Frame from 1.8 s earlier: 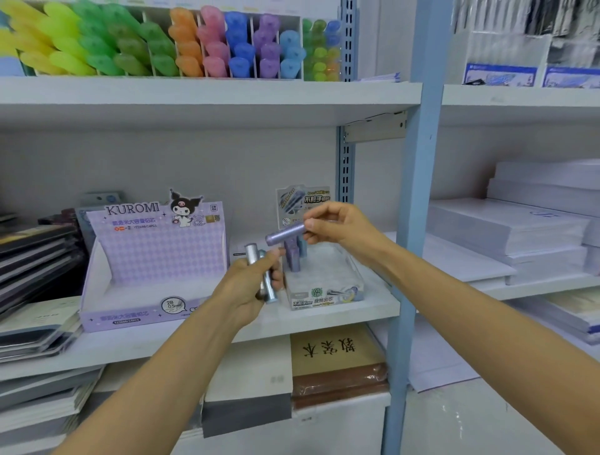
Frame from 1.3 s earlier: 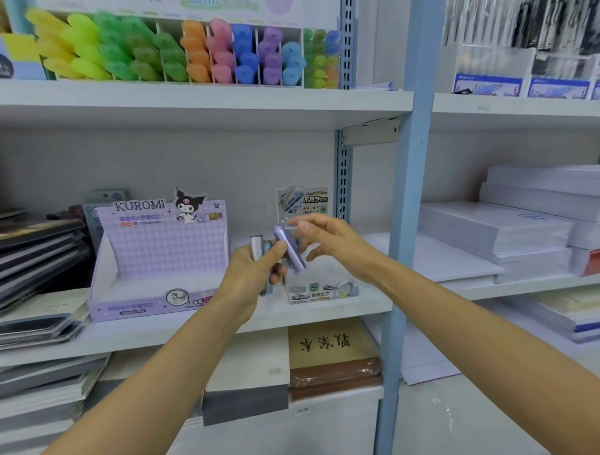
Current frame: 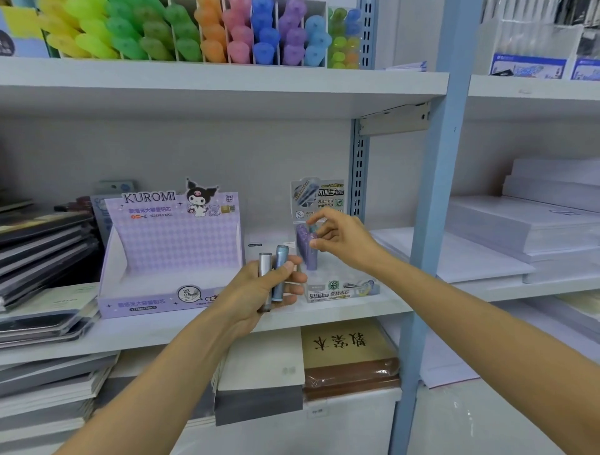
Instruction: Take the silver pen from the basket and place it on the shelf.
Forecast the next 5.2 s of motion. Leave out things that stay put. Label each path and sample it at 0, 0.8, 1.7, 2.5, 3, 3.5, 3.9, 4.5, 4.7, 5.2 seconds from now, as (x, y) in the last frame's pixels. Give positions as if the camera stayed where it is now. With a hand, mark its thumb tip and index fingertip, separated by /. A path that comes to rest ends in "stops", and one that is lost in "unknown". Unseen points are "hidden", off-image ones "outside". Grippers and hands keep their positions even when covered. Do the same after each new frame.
light blue lead tube: (279, 273) (303, 256) (321, 238) hidden hidden (317, 242) stops
silver lead tube: (265, 279) (282, 270) (288, 261) (312, 250) (309, 238) (344, 220) (328, 227) (327, 234) stops
left hand: (292, 262)/(302, 261) (312, 253)/(312, 257) (293, 256)/(298, 254) (309, 259)/(306, 247) (311, 238)/(311, 233) (328, 282)/(326, 256) (312, 289)/(320, 272) (310, 289)/(318, 272) (313, 287)/(321, 265) outside
right hand: (311, 243)/(308, 229) (313, 238)/(306, 232) (322, 226)/(317, 219) (317, 248)/(309, 237) (327, 239)/(321, 243) (348, 208)/(347, 196) (328, 221)/(328, 210) (325, 229)/(327, 225) (327, 225)/(326, 220) (305, 446)/outside

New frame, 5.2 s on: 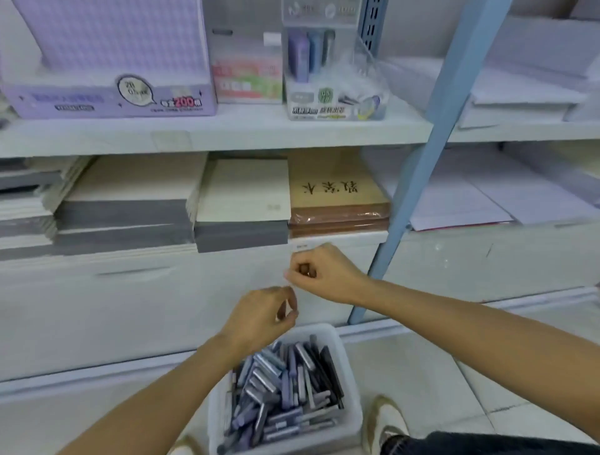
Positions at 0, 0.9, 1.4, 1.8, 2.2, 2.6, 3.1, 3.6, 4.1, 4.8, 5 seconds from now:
light blue lead tube: hidden hidden hidden hidden hidden hidden hidden (269, 304) (254, 252) (311, 137) (334, 48)
silver lead tube: hidden hidden hidden hidden hidden hidden (266, 353) (244, 322) (222, 254) (284, 94) (274, 66)
silver lead tube: hidden hidden (244, 371) (229, 365) (207, 379) (212, 378) (246, 360) (231, 321) (203, 262) (262, 104) hidden
purple lead tube: hidden hidden (267, 375) (236, 363) (215, 381) (221, 384) (255, 363) (234, 332) (213, 274) (275, 115) (252, 78)
left hand: (293, 310)/(293, 306) (260, 379)/(262, 384) (250, 356)/(260, 373) (245, 351)/(250, 359) (227, 368)/(222, 383) (231, 369)/(226, 377) (270, 360)/(261, 362) (252, 320)/(250, 330) (237, 247)/(233, 256) (315, 116)/(281, 127) (289, 67)/(297, 62)
right hand: (288, 270)/(301, 282) (274, 386)/(288, 393) (265, 378)/(268, 374) (239, 370)/(234, 363) (243, 391)/(254, 355) (254, 368)/(257, 368) (258, 335)/(257, 338) (267, 290)/(256, 283) (265, 259)/(259, 251) (297, 87)/(296, 72) (350, 1)/outside

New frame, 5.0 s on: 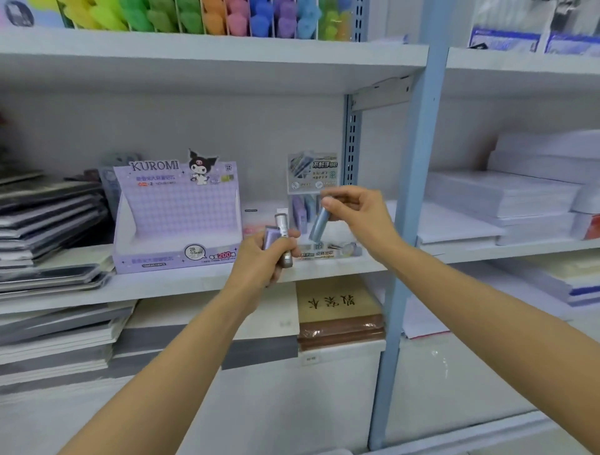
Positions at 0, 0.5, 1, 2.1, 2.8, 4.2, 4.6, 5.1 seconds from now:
light blue lead tube: (320, 223) (314, 210) stops
silver lead tube: (284, 238) (275, 212) (276, 215) (306, 211) (329, 190) (320, 204) stops
silver lead tube: hidden hidden hidden (274, 209) (290, 219) (294, 222) (293, 215) (296, 191)
purple lead tube: (271, 246) (260, 225) (263, 230) (269, 220) (278, 230) (281, 226) (276, 221) (263, 210)
left hand: (293, 239)/(298, 235) (279, 210)/(288, 209) (284, 224)/(284, 228) (294, 205)/(294, 206) (298, 214)/(306, 211) (302, 216)/(300, 218) (300, 213)/(300, 214) (295, 200)/(294, 193)
right hand: (326, 202)/(323, 196) (313, 198)/(311, 190) (309, 207)/(310, 206) (315, 214)/(314, 218) (339, 177)/(337, 172) (321, 196)/(319, 190) (319, 181)/(317, 180) (317, 193)/(315, 186)

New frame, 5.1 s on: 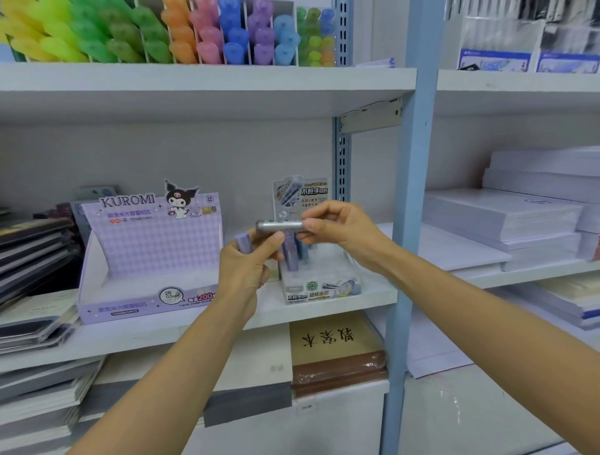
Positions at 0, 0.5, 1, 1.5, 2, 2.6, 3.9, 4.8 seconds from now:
silver lead tube: (281, 226) (306, 240) (324, 223) (317, 237) (313, 244) stops
purple lead tube: (246, 248) (271, 246) (278, 261) (272, 263) (275, 256) (296, 236) (297, 257) (287, 274)
left hand: (281, 236)/(279, 227) (305, 236)/(303, 231) (282, 240)/(294, 247) (279, 251)/(279, 254) (280, 250)/(288, 252) (287, 249)/(286, 238) (290, 320)/(295, 279) outside
right hand: (305, 226)/(302, 219) (301, 217)/(292, 212) (333, 209)/(328, 203) (320, 225)/(312, 217) (313, 222)/(311, 220) (315, 234)/(313, 225) (300, 238)/(294, 233) outside

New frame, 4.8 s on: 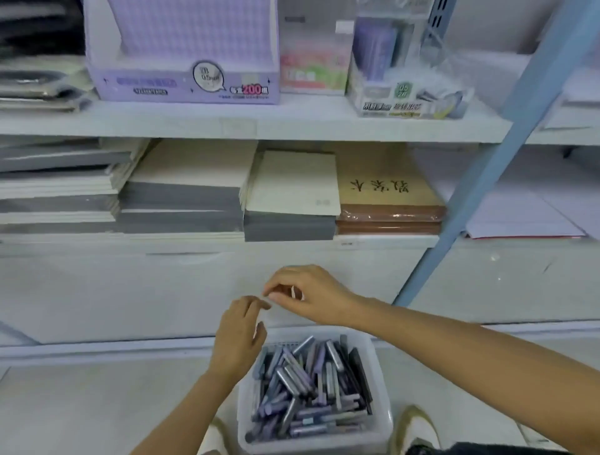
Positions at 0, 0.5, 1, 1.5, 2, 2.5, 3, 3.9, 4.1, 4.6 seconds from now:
silver lead tube: hidden hidden (278, 370) (242, 391) (240, 381) hidden hidden (278, 175) (302, 79) hidden
purple lead tube: hidden hidden hidden hidden (282, 388) (289, 373) (298, 361) (322, 192) (378, 113) (401, 30)
purple lead tube: hidden hidden hidden hidden (272, 384) (275, 372) (279, 368) (295, 207) (318, 128) (327, 77)
purple lead tube: hidden hidden hidden hidden (262, 382) (264, 362) (269, 351) (273, 191) (292, 102) (306, 46)
left hand: (261, 324)/(267, 305) (252, 397)/(245, 364) (277, 380)/(280, 378) (249, 391)/(240, 408) (243, 382)/(243, 391) (281, 348)/(287, 356) (283, 337)/(296, 351) (297, 159)/(308, 176) (329, 65)/(333, 97) (345, 6)/(346, 42)
right hand: (271, 292)/(265, 291) (286, 420)/(278, 397) (270, 370)/(274, 364) (280, 418)/(265, 401) (263, 392)/(276, 386) (271, 371)/(269, 357) (280, 357)/(278, 338) (317, 193)/(307, 174) (368, 93)/(365, 72) (400, 24)/(416, 1)

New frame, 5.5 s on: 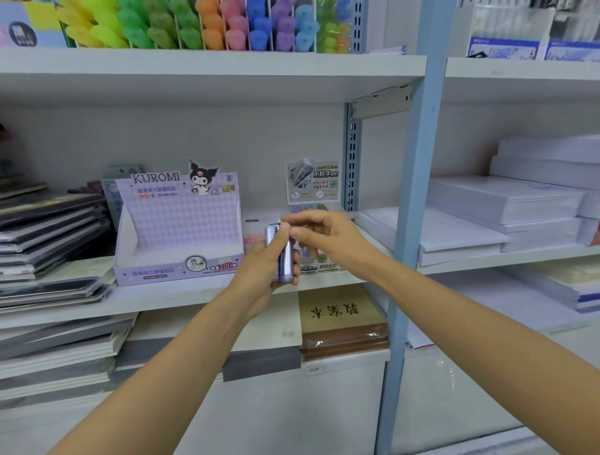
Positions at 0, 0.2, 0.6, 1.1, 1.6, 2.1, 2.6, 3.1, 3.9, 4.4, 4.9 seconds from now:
silver lead tube: hidden hidden hidden (263, 216) (285, 222) (288, 218) (287, 224) (287, 218) (295, 217) (284, 224) (274, 205)
purple lead tube: (286, 258) (290, 256) (316, 217) (310, 230) (318, 224) (343, 198) (335, 206) (335, 214) (334, 213) (334, 213) hidden
purple lead tube: (272, 243) (274, 242) (266, 236) (254, 224) (274, 231) (278, 222) (275, 227) (273, 226) (277, 221) (304, 191) (313, 200)
left hand: (290, 220)/(299, 241) (294, 218)/(307, 244) (286, 213)/(299, 231) (291, 203)/(286, 226) (313, 223)/(311, 225) (295, 224)/(297, 222) (293, 218)/(298, 219) (290, 215)/(298, 214) (302, 216)/(296, 212) (291, 220)/(294, 219) (306, 200)/(302, 202)
right hand: (291, 231)/(283, 220) (296, 236)/(285, 224) (333, 205)/(332, 199) (313, 244)/(316, 231) (324, 225)/(313, 230) (347, 183)/(343, 173) (340, 202)/(336, 193) (337, 209)/(334, 200) (308, 180)/(301, 178) (324, 180)/(321, 177) (333, 207)/(332, 203)

